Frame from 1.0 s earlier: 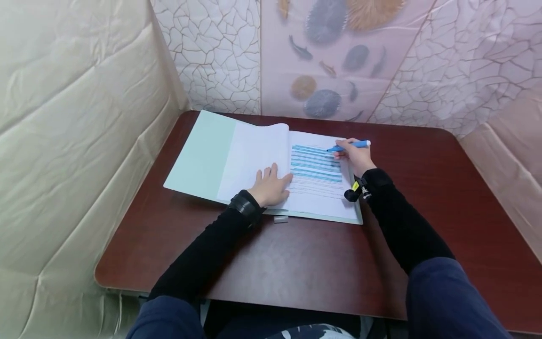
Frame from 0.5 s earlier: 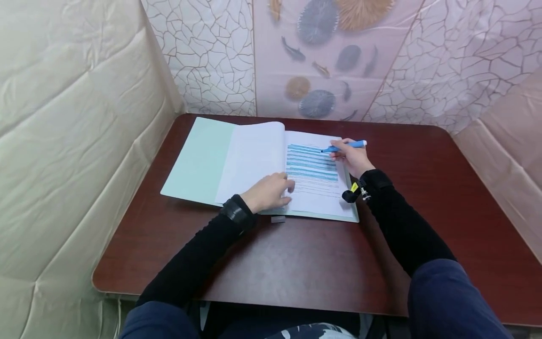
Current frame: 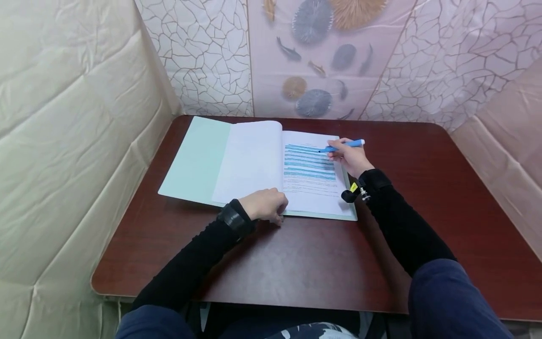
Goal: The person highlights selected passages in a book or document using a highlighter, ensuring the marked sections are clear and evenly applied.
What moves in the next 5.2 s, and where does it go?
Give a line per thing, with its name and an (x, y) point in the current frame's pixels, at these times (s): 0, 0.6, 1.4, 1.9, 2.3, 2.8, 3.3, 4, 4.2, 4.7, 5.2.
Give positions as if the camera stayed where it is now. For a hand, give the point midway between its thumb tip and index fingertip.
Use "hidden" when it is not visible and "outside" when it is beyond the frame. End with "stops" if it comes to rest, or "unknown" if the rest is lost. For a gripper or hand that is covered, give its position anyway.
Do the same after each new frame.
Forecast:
blue highlighter: (344, 146) (343, 146) (341, 147) (341, 145) (339, 144) (338, 146) (337, 146) (334, 148) (332, 149) (329, 151) (326, 153)
translucent highlighter cap: (279, 219) (281, 220) (290, 188) (287, 178) (288, 171) (289, 166) (290, 165) (293, 163) stops
left hand: (285, 220) (286, 220) (298, 191) (295, 179) (295, 173) (296, 169) (296, 166) (300, 164) stops
right hand: (335, 143) (335, 142) (335, 144) (335, 144) (333, 140) (332, 141) (331, 143) (330, 145) (329, 146) (325, 147) (322, 149)

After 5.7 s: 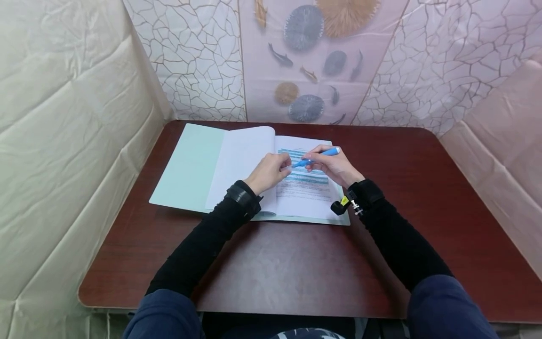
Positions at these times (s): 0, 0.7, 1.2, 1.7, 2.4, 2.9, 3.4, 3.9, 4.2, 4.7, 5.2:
blue highlighter: (318, 157) (315, 159) (314, 157) (314, 157) (313, 154) (313, 154) (306, 164) (309, 161) (322, 150) (339, 152) (356, 157)
translucent highlighter cap: (290, 167) (293, 167) (292, 166) (293, 165) (293, 163) (293, 163) (287, 166) (292, 160) (307, 141) (330, 141) (346, 146)
left hand: (296, 169) (299, 169) (299, 168) (300, 167) (300, 165) (300, 165) (294, 167) (294, 157) (294, 162) (290, 167) (287, 169)
right hand: (313, 155) (312, 157) (312, 157) (311, 157) (308, 155) (310, 151) (311, 162) (312, 161) (326, 150) (344, 151) (360, 155)

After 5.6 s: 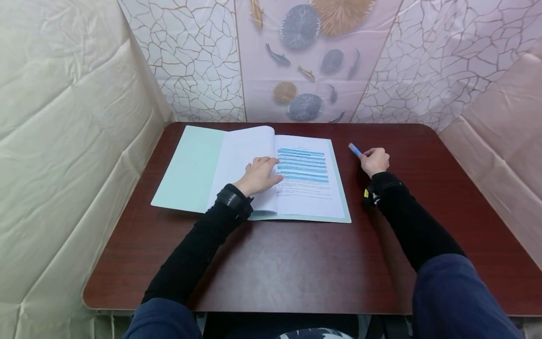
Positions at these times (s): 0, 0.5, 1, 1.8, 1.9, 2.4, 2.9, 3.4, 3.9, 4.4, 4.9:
printed white pages: (245, 168) (245, 168) (245, 168) (247, 167) (249, 166) (256, 162) (265, 157) (277, 156) (293, 167) (295, 172) (299, 172)
left hand: (286, 169) (285, 167) (271, 163) (254, 162) (254, 161) (252, 157) (253, 152) stops
right hand: (366, 155) (365, 159) (335, 148) (261, 197) (260, 197) (260, 195) (262, 190) (269, 185) (286, 167) (319, 150) (335, 154)

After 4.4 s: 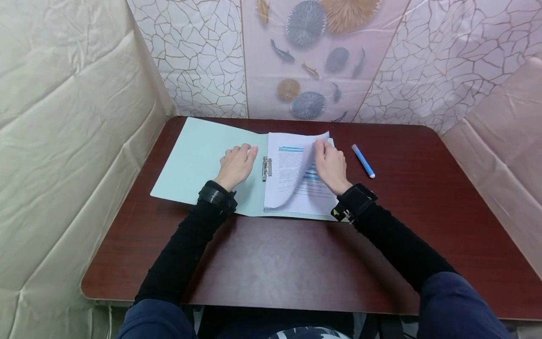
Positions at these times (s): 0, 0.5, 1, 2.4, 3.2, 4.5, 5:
mint green folder: (252, 170) (252, 170) (252, 170) (254, 171) (255, 168) (289, 159) (306, 163)
left hand: (258, 146) (257, 147) (257, 147) (183, 146) (181, 131) (284, 142) (301, 171)
right hand: (322, 148) (337, 153) (341, 161) (341, 167) (338, 167) (345, 162) (350, 160)

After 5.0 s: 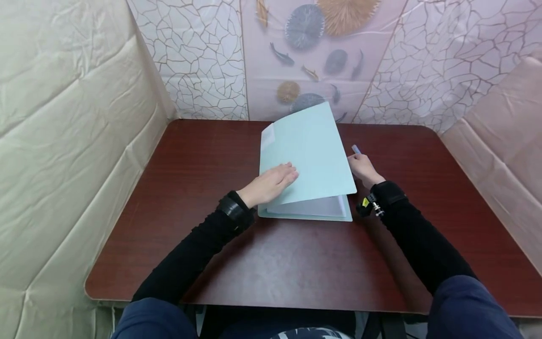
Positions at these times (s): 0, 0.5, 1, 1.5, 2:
left hand: (302, 171) (307, 181) (308, 188) stops

